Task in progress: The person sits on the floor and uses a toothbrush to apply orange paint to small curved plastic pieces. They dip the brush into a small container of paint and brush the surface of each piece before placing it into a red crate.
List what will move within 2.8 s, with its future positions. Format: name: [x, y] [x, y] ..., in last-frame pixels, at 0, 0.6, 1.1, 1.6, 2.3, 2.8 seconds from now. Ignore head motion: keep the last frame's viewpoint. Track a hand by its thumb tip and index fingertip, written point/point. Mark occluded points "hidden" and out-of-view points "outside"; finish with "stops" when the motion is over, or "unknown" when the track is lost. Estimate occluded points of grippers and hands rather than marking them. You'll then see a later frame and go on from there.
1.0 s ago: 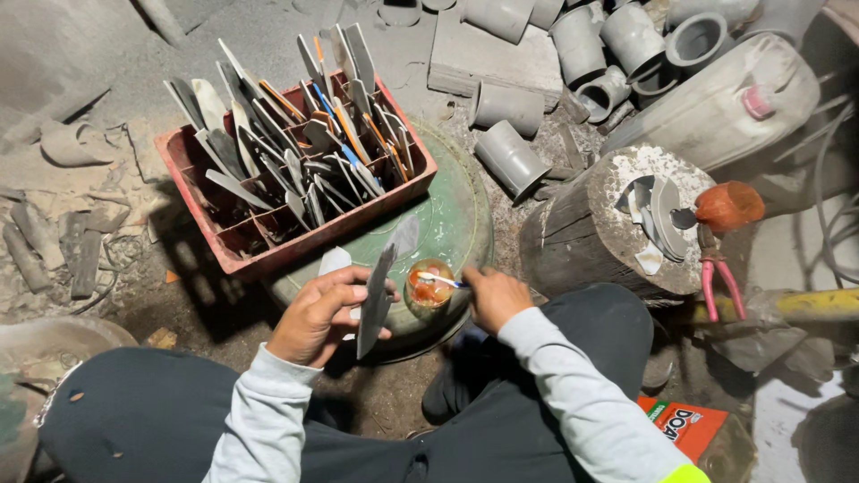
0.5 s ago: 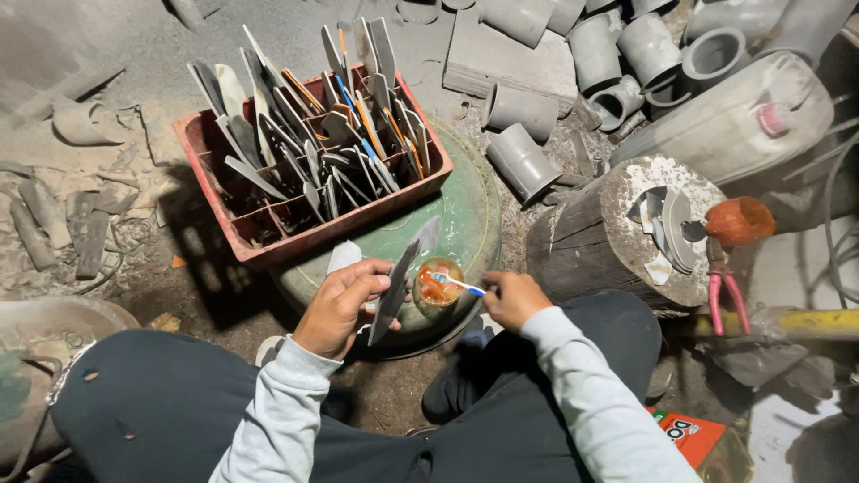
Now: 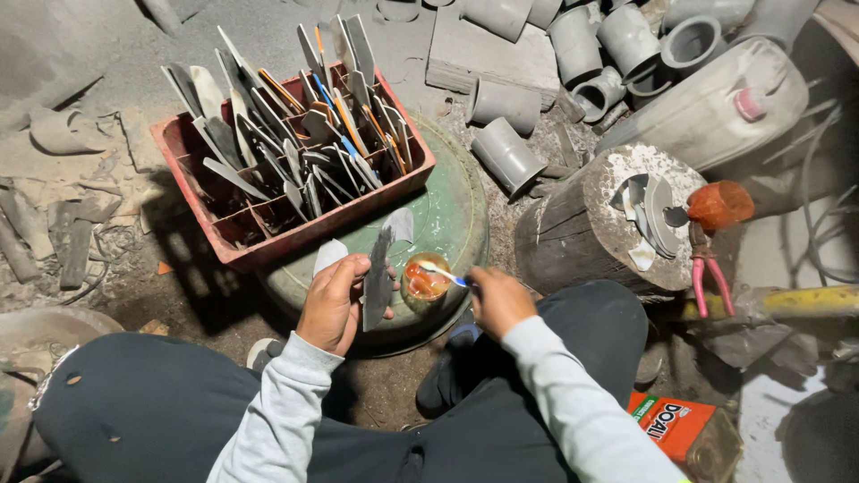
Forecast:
white and blue toothbrush: [448, 275] [460, 284] [474, 309] [459, 265] [433, 273] [441, 262]
dark gray curved plastic piece: [377, 279] [375, 282] [373, 281] [391, 286] [402, 297] [401, 287]
left hand: [358, 261]/[379, 262] [361, 262]/[382, 264] [358, 258]/[380, 265] [371, 265]/[396, 267] [384, 271]/[410, 271] [376, 269]/[403, 267]
right hand: [477, 295]/[472, 280] [484, 293]/[483, 286] [498, 321]/[496, 310] [487, 287]/[482, 274] [460, 293]/[457, 276] [464, 287]/[464, 273]

